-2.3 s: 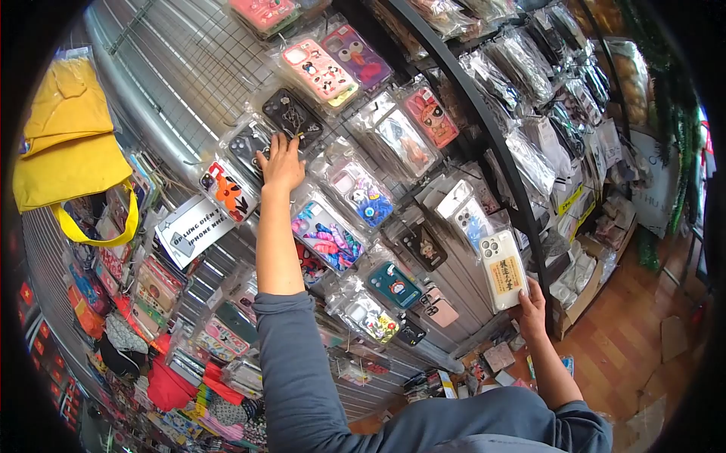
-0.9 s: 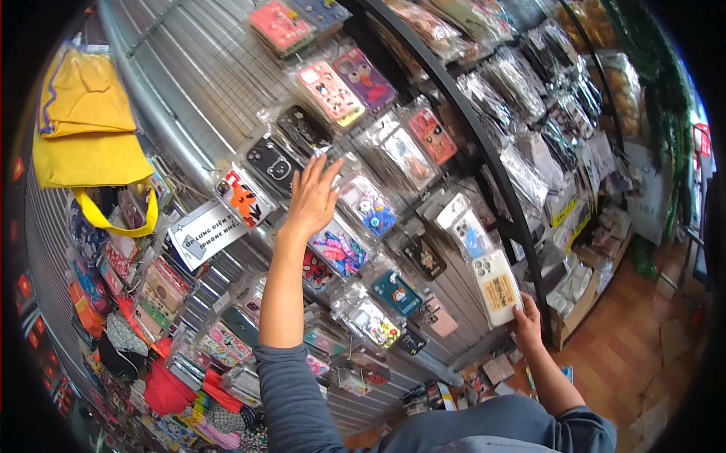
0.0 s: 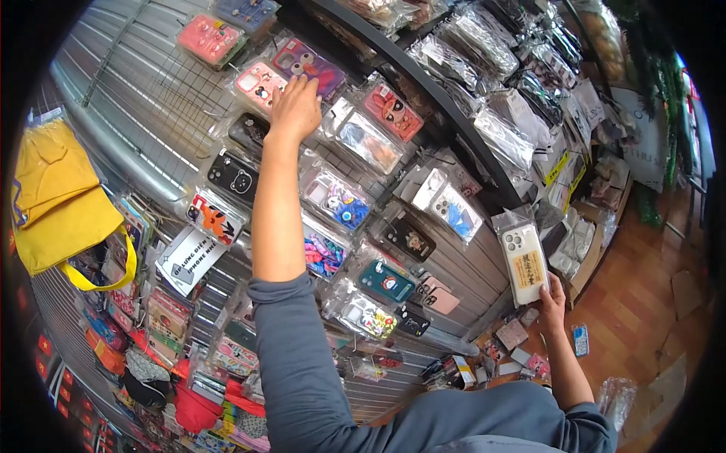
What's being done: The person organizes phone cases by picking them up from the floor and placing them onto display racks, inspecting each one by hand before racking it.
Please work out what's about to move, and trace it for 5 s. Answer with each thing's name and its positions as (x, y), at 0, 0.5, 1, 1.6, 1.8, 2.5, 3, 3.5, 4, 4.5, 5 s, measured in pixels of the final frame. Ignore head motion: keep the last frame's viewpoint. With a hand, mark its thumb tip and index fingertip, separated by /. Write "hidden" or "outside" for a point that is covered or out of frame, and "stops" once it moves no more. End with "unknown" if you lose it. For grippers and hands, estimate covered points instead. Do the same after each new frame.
cream phone case with yellow calligraphy label: (525, 264) (532, 252) (515, 262) (514, 269) (520, 274) (512, 275) (505, 278) (502, 295) (457, 348) (437, 366) (444, 354)
left hand: (316, 98)/(313, 79) (440, 258)/(463, 228) (368, 446)/(383, 439) outside outside/(406, 447) (401, 441)/(414, 428) (403, 436)/(414, 422) (434, 366)/(443, 365) (447, 350)/(453, 349) (427, 367)/(431, 365) (435, 353)/(439, 352)
right hand: (543, 285)/(544, 272) (549, 276)/(550, 264) (534, 280)/(535, 267) (534, 290)/(536, 275) (538, 293)/(539, 280) (533, 291)/(532, 280) (526, 294)/(525, 282) (521, 312)/(520, 302) (497, 361)/(496, 347) (541, 435)/(532, 429) (551, 416)/(552, 409)

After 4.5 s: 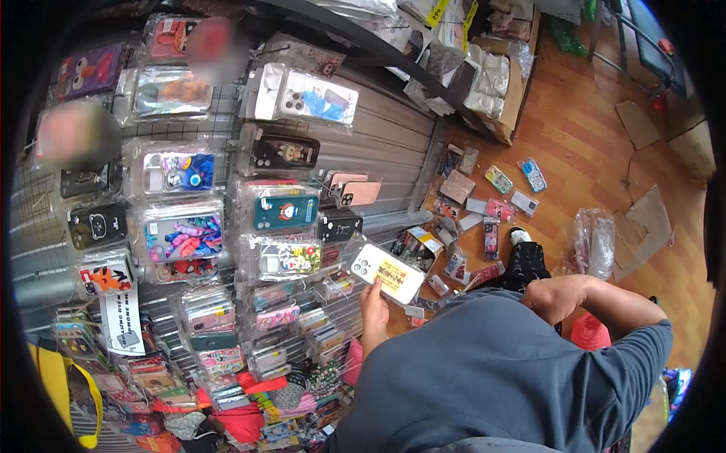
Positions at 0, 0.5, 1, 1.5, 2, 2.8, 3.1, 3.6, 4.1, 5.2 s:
cream phone case with yellow calligraphy label: (387, 273) (387, 259) (368, 234) (368, 250) (376, 264) (430, 304) (428, 312) (429, 335) (477, 310) (493, 272)
left hand: (377, 279)/(381, 274) (376, 263)/(380, 258) (360, 244)/(366, 237) (359, 259)/(365, 253) (368, 272)/(374, 266) (424, 303)/(427, 304) (424, 311)/(426, 312) (427, 334)/(427, 334) (473, 312)/(474, 309) (490, 276)/(491, 273)
right hand: (535, 339)/(521, 330) (540, 310)/(537, 298) (530, 312)/(530, 302) (536, 271)/(534, 266) (492, 205)/(501, 206) (559, 240)/(563, 243) (563, 238)/(565, 242) (529, 289)/(533, 291) (524, 262)/(529, 261) (474, 210)/(472, 200)

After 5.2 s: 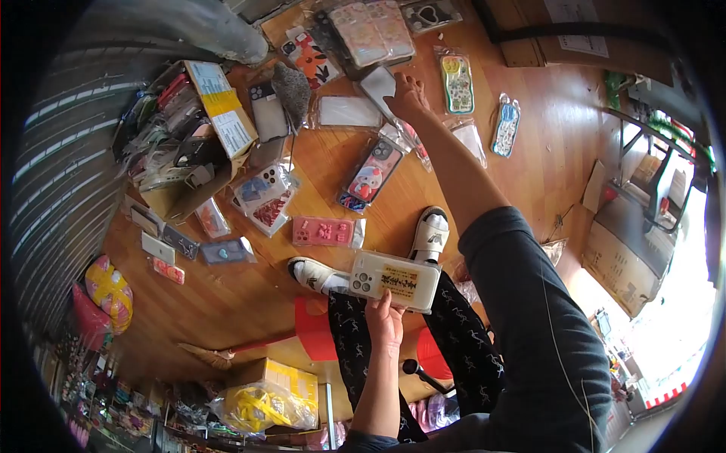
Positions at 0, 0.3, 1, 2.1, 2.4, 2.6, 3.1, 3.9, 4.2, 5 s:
cream phone case with yellow calligraphy label: (394, 282) (391, 278) (373, 276) (361, 296) (355, 305) (373, 306) (409, 301) (406, 309) (396, 310) (378, 316)
metal display hook: (293, 147) (293, 147) (293, 147) (293, 147) (293, 147) (293, 147) (337, 162) (337, 165) (330, 166) (335, 170)
clear phone case with blue pattern: (262, 186) (262, 186) (262, 186) (262, 186) (262, 186) (262, 186) (305, 178) (320, 182) stops
plain pale gray phone case: (380, 89) (376, 92) (385, 123) stops
left hand: (388, 291)/(383, 279) (384, 288)/(379, 276) (365, 285)/(359, 275) (351, 296)/(346, 283) (333, 295)/(331, 285) (350, 295)/(350, 286) (398, 289)/(394, 279) (392, 297)/(391, 287) (383, 299)/(381, 286) (364, 305)/(364, 290)
right hand: (386, 100)/(395, 79) (383, 110)/(392, 80) (417, 125)/(420, 121) (338, 267)/(337, 264) (337, 264)/(336, 259) (335, 178)/(337, 179) (340, 157)/(336, 157) (352, 208)/(339, 194) (349, 211)/(330, 193) (330, 146)/(337, 145)

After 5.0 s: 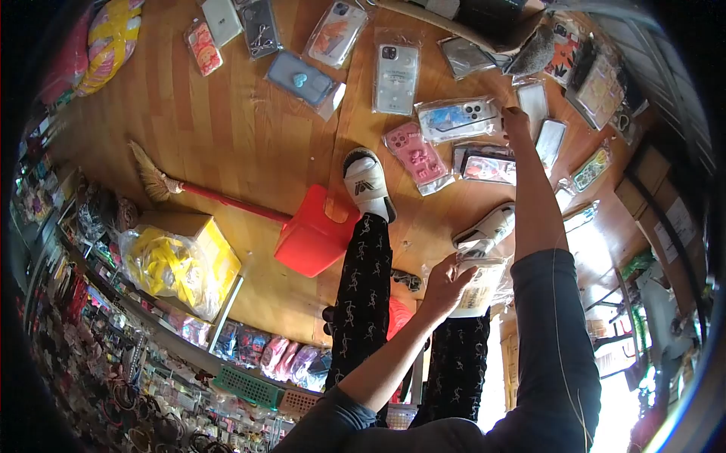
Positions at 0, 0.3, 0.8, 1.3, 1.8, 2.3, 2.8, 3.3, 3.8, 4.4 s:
cream phone case with yellow calligraphy label: (476, 287) (473, 286) (468, 286) (473, 284) (481, 282) (487, 270) (488, 269) (487, 275) (468, 286) (468, 297)
metal display hook: (474, 121) (462, 118) (455, 129) (462, 130) (465, 139) (526, 144) (551, 165) (581, 189) (569, 233) (532, 243)
clear phone case with blue pattern: (458, 119) (447, 121) (446, 124) (439, 125) (424, 128) (484, 97) (502, 107) (524, 124) stops
left hand: (477, 269)/(475, 253) (474, 269)/(472, 251) (469, 267)/(468, 254) (471, 269)/(469, 258) (478, 265)/(474, 250) (484, 265)/(476, 246) (485, 266)/(476, 245) (478, 267)/(475, 249) (466, 256)/(464, 242) (470, 258)/(474, 259)
right hand: (501, 108)/(502, 111) (489, 112)/(487, 112) (492, 113)/(487, 109) (481, 126)/(479, 119) (466, 125)/(463, 117) (511, 135)/(512, 120) (527, 166)/(531, 147) (551, 197)/(558, 178) (577, 210)/(573, 204) (568, 214)/(558, 209)

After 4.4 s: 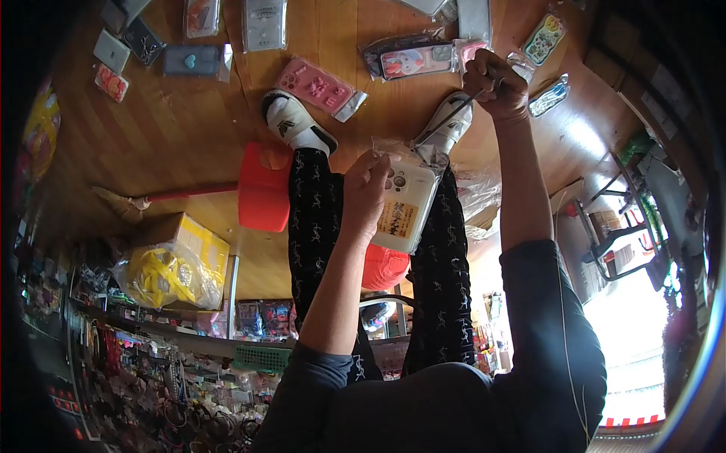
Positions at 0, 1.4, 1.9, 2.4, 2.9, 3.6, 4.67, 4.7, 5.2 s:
cream phone case with yellow calligraphy label: (402, 204) (404, 196) (402, 180) (404, 175) (409, 174) (410, 177) (399, 178) (400, 178) (383, 165)
metal display hook: (450, 116) (410, 175) (401, 203) (385, 199) (396, 201) (396, 201) (377, 185) (374, 182) (346, 171)
black-edged pink cartoon phone case: (417, 60) (417, 60) (417, 60) (417, 60) (426, 104) (438, 123) (433, 105) stops
blue and pink graffiti phone case: (375, 58) (375, 58) (375, 58) (375, 58) (375, 58) (375, 58) (398, 63) (398, 62) (401, 57)
left hand: (386, 157)/(396, 158) (389, 156)/(390, 156) (390, 154)/(391, 149) (376, 156)/(379, 155) (381, 153)/(386, 155) (384, 158)/(386, 157) (366, 153)/(369, 154) (364, 153)/(367, 154) (340, 153)/(339, 143)
right hand: (502, 73)/(485, 71) (384, 129)/(372, 131) (401, 141)/(383, 130) (413, 86)/(414, 62) (423, 117)/(433, 104) (444, 126)/(443, 118) (400, 63)/(421, 75) (402, 63)/(420, 74) (389, 51)/(427, 66)

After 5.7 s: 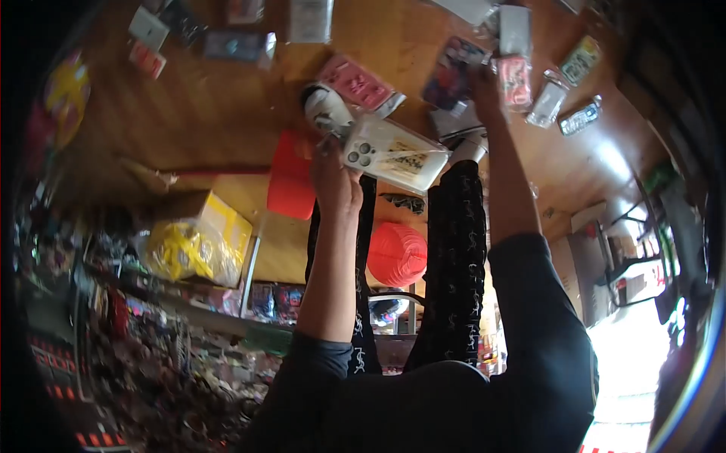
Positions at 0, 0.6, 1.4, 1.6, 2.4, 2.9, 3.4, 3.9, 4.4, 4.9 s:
cream phone case with yellow calligraphy label: (395, 154) (393, 157) (384, 157) (383, 155) (434, 133) (439, 137) (456, 133) (482, 130) (454, 111) hidden
metal display hook: (337, 145) (382, 137) (379, 142) (384, 142) (412, 140) (401, 160) (389, 178) (430, 185) (404, 152) (384, 129)
blue and pink graffiti phone case: (453, 74) (516, 170) (512, 194) (525, 194) (498, 168) (517, 172) (512, 158) (544, 137) (523, 124) (505, 137)
pastel iridescent phone case bundle: outside outside outside outside outside outside outside outside (547, 105) (509, 177)
left hand: (334, 139)/(339, 133) (353, 142)/(354, 136) (352, 144)/(352, 142) (351, 144)/(351, 142) (381, 147)/(382, 117) (425, 146)/(407, 120) (407, 140)/(396, 122) (443, 140)/(426, 123) (411, 115)/(398, 103) (402, 119)/(390, 110)
right hand: (468, 69)/(466, 69) (484, 138)/(469, 116) (488, 160)/(480, 144) (492, 159)/(486, 142) (429, 143)/(437, 125) (439, 143)/(445, 128) (545, 23)/(553, 27) outside (566, 131)/(557, 122) (531, 190)/(519, 173)

